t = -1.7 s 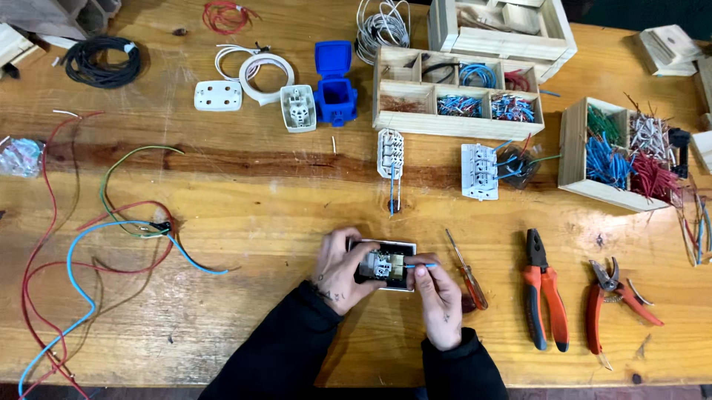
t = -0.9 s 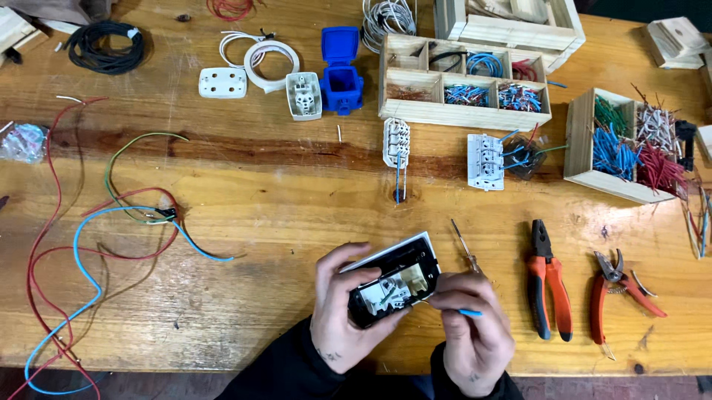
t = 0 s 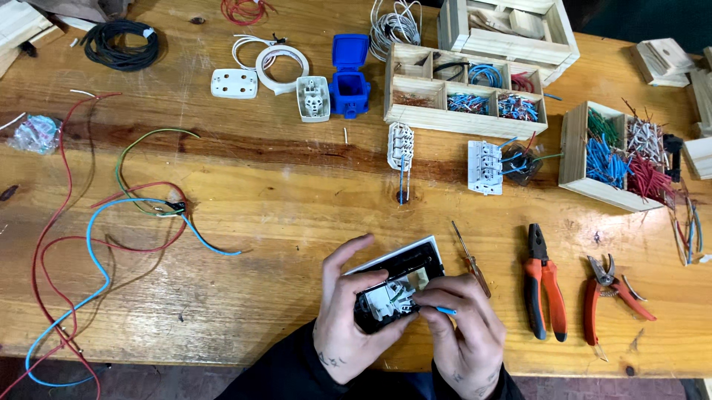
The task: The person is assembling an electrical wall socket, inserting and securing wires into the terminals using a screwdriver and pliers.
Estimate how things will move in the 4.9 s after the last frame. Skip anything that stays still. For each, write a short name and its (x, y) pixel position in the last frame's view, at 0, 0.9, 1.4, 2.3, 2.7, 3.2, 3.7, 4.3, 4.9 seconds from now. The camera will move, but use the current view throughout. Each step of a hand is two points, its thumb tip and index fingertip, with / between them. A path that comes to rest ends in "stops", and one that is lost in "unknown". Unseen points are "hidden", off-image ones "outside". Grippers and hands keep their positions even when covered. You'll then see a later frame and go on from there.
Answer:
black and white wall socket: (395, 286) (383, 277) (377, 281) (375, 289) (375, 300) (367, 310) (360, 308) (359, 296) (370, 293)
short blue wire: (437, 308) (418, 290) (416, 283) (391, 276) (384, 288) (369, 300) (354, 300) (360, 274) (377, 279)
left hand: (411, 310)/(381, 274) (406, 297)/(374, 270) (400, 299)/(363, 272) (373, 318)/(374, 261) (362, 299)/(381, 277) (368, 300)/(368, 288) (354, 300)/(363, 277) (351, 276)/(369, 259) (367, 319)/(368, 267)
right hand: (426, 310)/(420, 295) (416, 292)/(418, 290) (415, 282)/(413, 271) (390, 284)/(379, 270) (381, 301)/(372, 286) (368, 315)/(356, 305) (367, 298)/(358, 276) (379, 283)/(375, 277) (391, 268)/(376, 261)

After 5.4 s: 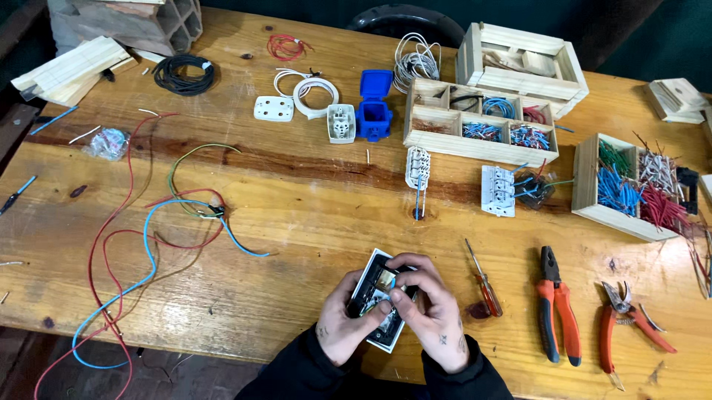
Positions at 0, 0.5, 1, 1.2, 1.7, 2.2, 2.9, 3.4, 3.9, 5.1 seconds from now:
black and white wall socket: (380, 300) (379, 305) (374, 294) (373, 292) (371, 297) (364, 299) stops
short blue wire: (390, 286) (360, 294) (367, 291) (367, 288) (373, 289) (361, 276) (367, 287) (365, 293) (364, 286) (372, 295)
red-handled screwdriver: (484, 279) (483, 290) (441, 334) (434, 329) (428, 336) (418, 311) (423, 331) (420, 332) (420, 326) (416, 337)
left hand: (388, 304)/(379, 278) (362, 304)/(375, 275) (368, 303)/(365, 259) (368, 300)/(361, 252) (370, 302)/(367, 259) (360, 291)/(359, 266) (364, 302)/(360, 267) (362, 309)/(355, 268) (363, 301)/(358, 272) (365, 309)/(355, 268)
right hand: (394, 293)/(393, 289) (475, 301)/(484, 280) (445, 349)/(446, 333) (445, 330)/(436, 323) (417, 347)/(425, 326) (429, 341)/(421, 301) (445, 346)/(425, 310) (425, 348)/(419, 325) (431, 359)/(428, 326) (427, 327)/(412, 337)

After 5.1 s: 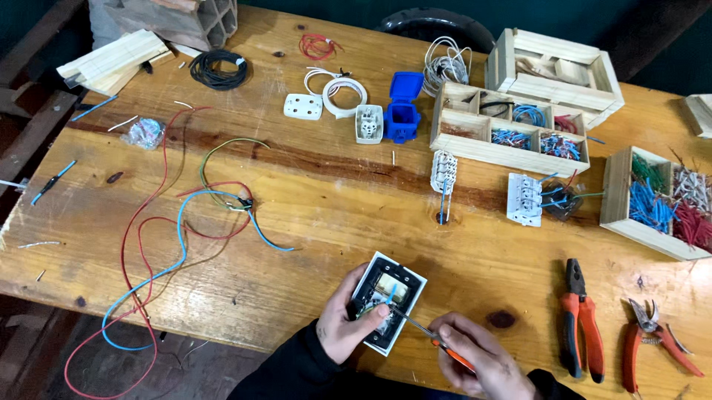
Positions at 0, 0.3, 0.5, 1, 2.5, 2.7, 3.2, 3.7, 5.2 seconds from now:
black and white wall socket: (385, 302) (389, 305) (388, 306) (386, 301) (381, 304) (381, 301) (378, 296) (379, 292) (358, 286)
short blue wire: (393, 294) (393, 288) (394, 294) (389, 284) (385, 284) (389, 288) (380, 276) (387, 288) (361, 271)
red-handled screwdriver: (436, 339) (441, 334) (438, 338) (440, 333) (428, 329) (426, 327) (430, 326) (430, 330) (409, 318)
left hand: (386, 308)/(377, 267) (387, 304)/(381, 271) (387, 308)/(384, 271) (386, 301)/(380, 269) (378, 298)/(378, 272) (381, 303)/(380, 269) (376, 291)/(373, 263) (378, 299)/(374, 257) (355, 281)/(355, 251)
right hand: (447, 330)/(430, 339) (439, 359)/(445, 333) (433, 346)/(433, 333) (442, 364)/(440, 328) (443, 340)/(422, 323) (425, 333)/(423, 323) (444, 342)/(432, 309) (440, 326)/(421, 329) (404, 343)/(410, 310)

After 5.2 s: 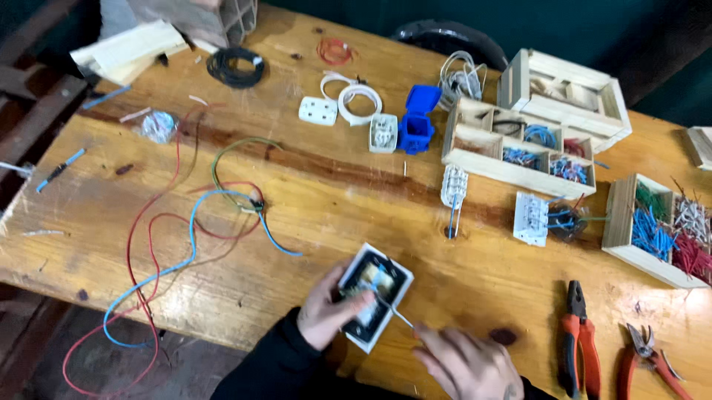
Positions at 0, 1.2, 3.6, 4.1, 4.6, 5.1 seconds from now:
black and white wall socket: (370, 297) (384, 281) (390, 268) (398, 276) (390, 277) (389, 280)
short blue wire: (375, 282) (391, 270) (376, 244) (393, 256) (380, 251) (384, 259)
red-handled screwdriver: (421, 332) (452, 327) (450, 336) (458, 340) (449, 329) (453, 337)
left hand: (369, 292)/(368, 261) (387, 295)/(373, 245) (375, 268)/(375, 226) (387, 278)/(378, 227) (378, 276)/(381, 234) (383, 286)/(371, 232)
right hand: (414, 357)/(423, 325) (461, 348)/(449, 319) (468, 331)/(468, 355) (476, 358)/(473, 333) (452, 352)/(458, 327) (458, 359)/(465, 340)

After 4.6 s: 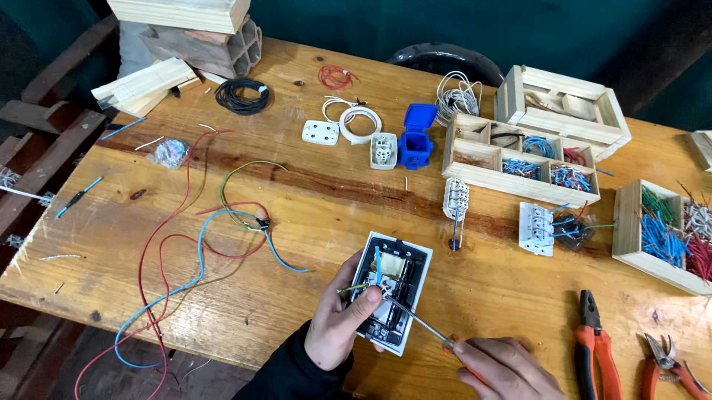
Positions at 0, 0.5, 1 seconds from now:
black and white wall socket: (389, 292) (387, 296) (376, 312)
short blue wire: (378, 267) (382, 275) (379, 305)
red-handled screwdriver: (451, 344) (457, 353) (455, 360)
left hand: (376, 292)/(380, 250) (380, 301)/(369, 248) (380, 328)/(365, 273)
right hand: (455, 368)/(459, 342) (463, 376)/(469, 356) (471, 374)/(456, 351)

